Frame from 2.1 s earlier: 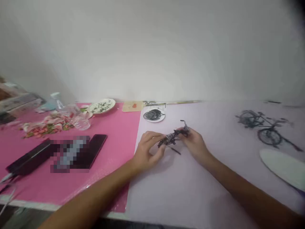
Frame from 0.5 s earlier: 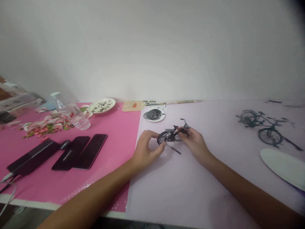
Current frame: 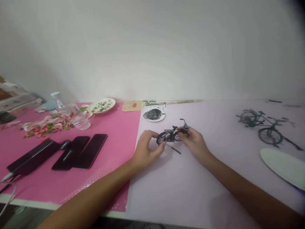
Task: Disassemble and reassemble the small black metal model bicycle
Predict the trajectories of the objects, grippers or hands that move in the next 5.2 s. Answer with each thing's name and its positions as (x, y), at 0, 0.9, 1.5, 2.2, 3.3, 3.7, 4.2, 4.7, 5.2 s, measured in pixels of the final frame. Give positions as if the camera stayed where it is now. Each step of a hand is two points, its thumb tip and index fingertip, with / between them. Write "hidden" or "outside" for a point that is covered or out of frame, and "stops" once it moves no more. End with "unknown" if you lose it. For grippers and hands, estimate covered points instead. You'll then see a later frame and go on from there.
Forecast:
black model bicycle: (171, 135) (169, 133) (168, 133) (169, 133) (170, 132) (170, 132) (170, 133) (170, 133) (166, 131)
left hand: (163, 143)/(160, 139) (162, 139)/(158, 139) (159, 133)/(159, 139) (156, 131)/(159, 139) (161, 135)/(160, 137) (160, 135)/(158, 139) (158, 137)/(158, 140) (158, 136)/(158, 139) (153, 133)/(153, 135)
right hand: (178, 131)/(178, 129) (178, 132)/(177, 129) (177, 134)/(175, 131) (176, 133)/(177, 133) (181, 130)/(177, 132) (180, 129)/(177, 133) (181, 129)/(178, 133) (180, 130)/(177, 133) (174, 138)/(175, 126)

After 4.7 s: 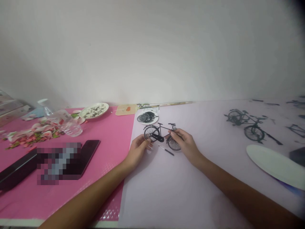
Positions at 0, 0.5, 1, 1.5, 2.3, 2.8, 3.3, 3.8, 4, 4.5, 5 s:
black model bicycle: (162, 135) (159, 133) (161, 134) (162, 137) (154, 131) (153, 130) (155, 133) (154, 133) (154, 133) (158, 139) (156, 137)
left hand: (150, 139)/(151, 142) (145, 136)/(147, 138) (149, 139)/(148, 137) (155, 140)/(155, 141) (148, 134)/(148, 134) (147, 133)/(146, 134) (148, 134)/(148, 134) (148, 134)/(148, 134) (148, 135)/(147, 136) (152, 143)/(153, 140) (152, 140)/(152, 130)
right hand: (171, 131)/(169, 135) (166, 140)/(167, 128) (168, 135)/(169, 130) (170, 134)/(171, 129) unknown

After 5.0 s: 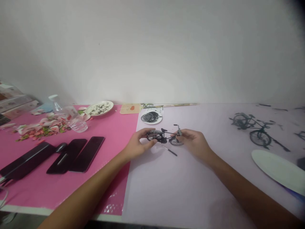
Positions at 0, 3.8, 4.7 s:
black model bicycle: (164, 136) (252, 133) (252, 133)
left hand: (156, 139)/(156, 130) (122, 123)/(122, 115) (146, 133)/(148, 132)
right hand: (176, 135)/(173, 134) (171, 134)/(173, 137) (166, 149)/(167, 150)

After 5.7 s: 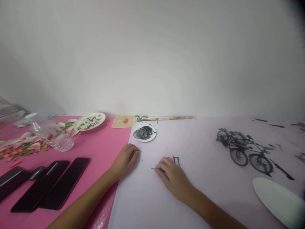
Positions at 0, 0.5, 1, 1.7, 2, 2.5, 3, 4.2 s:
small white paper plate: (145, 134) (145, 134) (145, 134) (142, 139) (139, 143) (140, 143) (144, 146) (140, 146)
pile of black model bicycle parts: (144, 132) (144, 132) (144, 132) (141, 138) (138, 142) (138, 142) (143, 146) (142, 148)
left hand: (138, 152)/(140, 151) (138, 153)/(142, 142) (138, 152)/(143, 141) (132, 152)/(137, 150) (132, 149)/(129, 142) (134, 149)/(127, 143) (132, 149)/(129, 151) (127, 143)/(126, 144)

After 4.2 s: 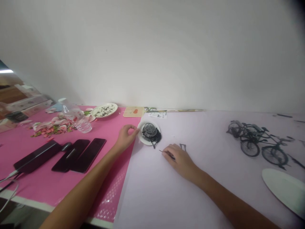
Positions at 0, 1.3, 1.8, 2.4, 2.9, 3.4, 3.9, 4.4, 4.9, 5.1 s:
small screwdriver: (169, 154) (170, 154) (170, 154) (176, 145) (197, 132) (193, 136) (190, 140) stops
small white paper plate: (149, 133) (200, 138) (304, 197) (292, 193) stops
pile of black model bicycle parts: (152, 134) (159, 143) (159, 143) (162, 147) (160, 145) (161, 150) (162, 151) (161, 150) (160, 149) (160, 147)
left hand: (138, 129)/(137, 131) (184, 133)/(177, 133) (271, 169)/(261, 173) (165, 138)/(165, 138) (160, 145)/(162, 135) (161, 161)/(165, 142) (159, 152)/(163, 140) (157, 148)/(160, 137) (158, 154)/(161, 138) (153, 144)/(155, 134)
right hand: (164, 152)/(164, 156) (164, 151)/(163, 153) (163, 152)/(164, 155) (171, 142)/(172, 146) (192, 132)/(191, 135) (184, 138)/(183, 134) (164, 157)/(161, 140) (167, 150)/(166, 137) (163, 157)/(159, 145) unknown

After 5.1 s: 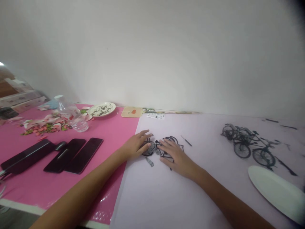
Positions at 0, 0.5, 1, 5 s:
pile of black model bicycle parts: (158, 148) (158, 148) (156, 149) (146, 145)
left hand: (151, 145)/(153, 135) (98, 149)/(93, 152) (97, 151)/(95, 150) (165, 174)/(160, 176)

